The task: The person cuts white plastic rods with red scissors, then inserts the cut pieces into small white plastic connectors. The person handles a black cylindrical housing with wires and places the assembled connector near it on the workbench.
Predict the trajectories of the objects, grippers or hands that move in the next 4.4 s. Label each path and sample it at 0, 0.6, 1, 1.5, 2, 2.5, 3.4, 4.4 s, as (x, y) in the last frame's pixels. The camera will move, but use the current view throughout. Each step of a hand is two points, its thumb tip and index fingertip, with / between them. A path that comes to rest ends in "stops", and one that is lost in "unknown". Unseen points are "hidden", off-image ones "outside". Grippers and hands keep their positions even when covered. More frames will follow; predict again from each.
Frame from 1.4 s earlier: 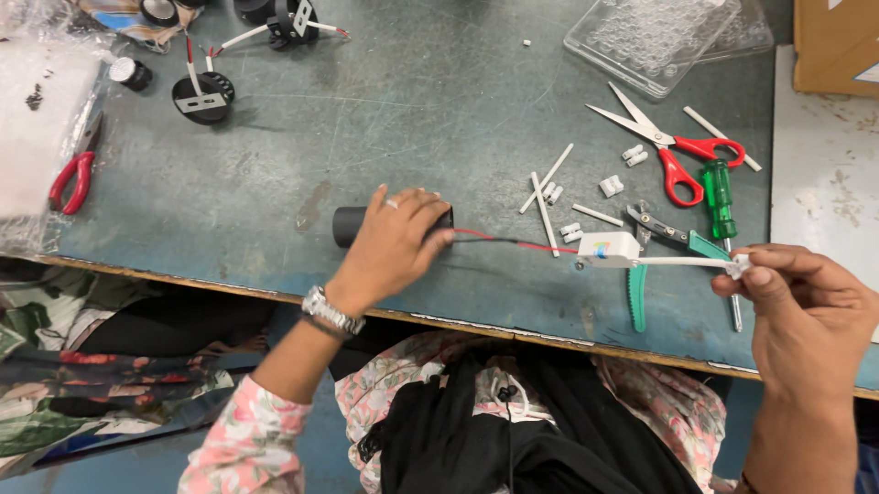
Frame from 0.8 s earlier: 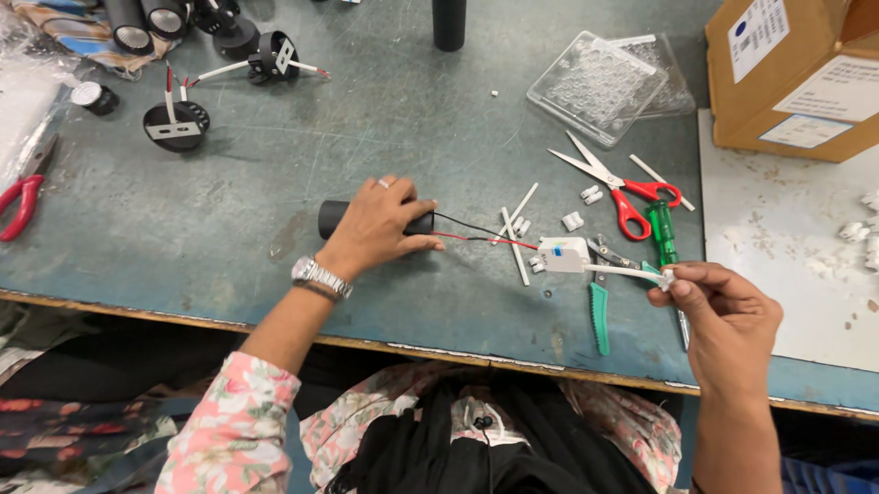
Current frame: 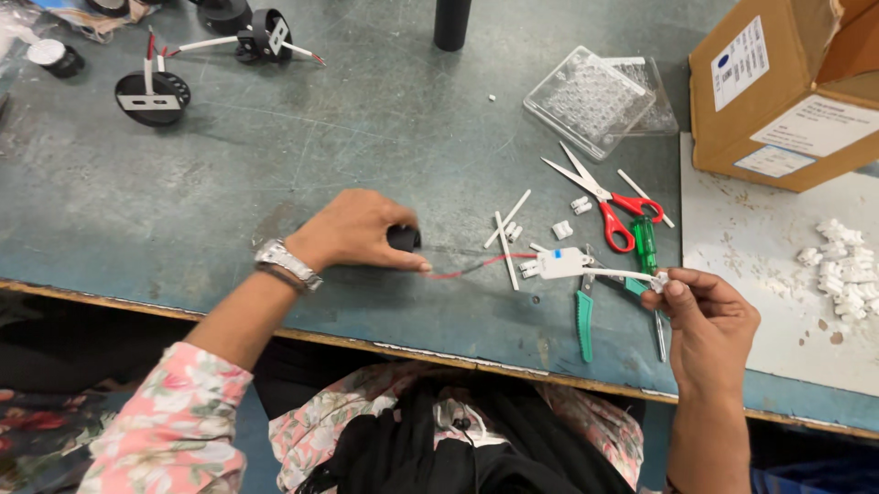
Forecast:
black cylindrical housing: (368, 236) (349, 228) (350, 224) (334, 275) (333, 282) (325, 283) (330, 272) (331, 275)
white LED driver with wires and connector: (560, 262) (549, 258) (549, 255) (549, 318) (546, 324) (527, 330) (527, 316) (530, 311)
left hand: (419, 266)/(400, 233) (421, 275)/(407, 211) (412, 259)/(410, 205) (398, 315)/(399, 259) (395, 325)/(397, 266) (389, 324)/(390, 269) (396, 309)/(394, 257) (398, 311)/(393, 260)
right hand: (670, 281)/(669, 272) (659, 278)/(656, 270) (658, 282)/(656, 273) (654, 331)/(654, 323) (652, 337)/(647, 327) (634, 344)/(629, 336) (617, 320)/(612, 307) (615, 318)/(612, 305)

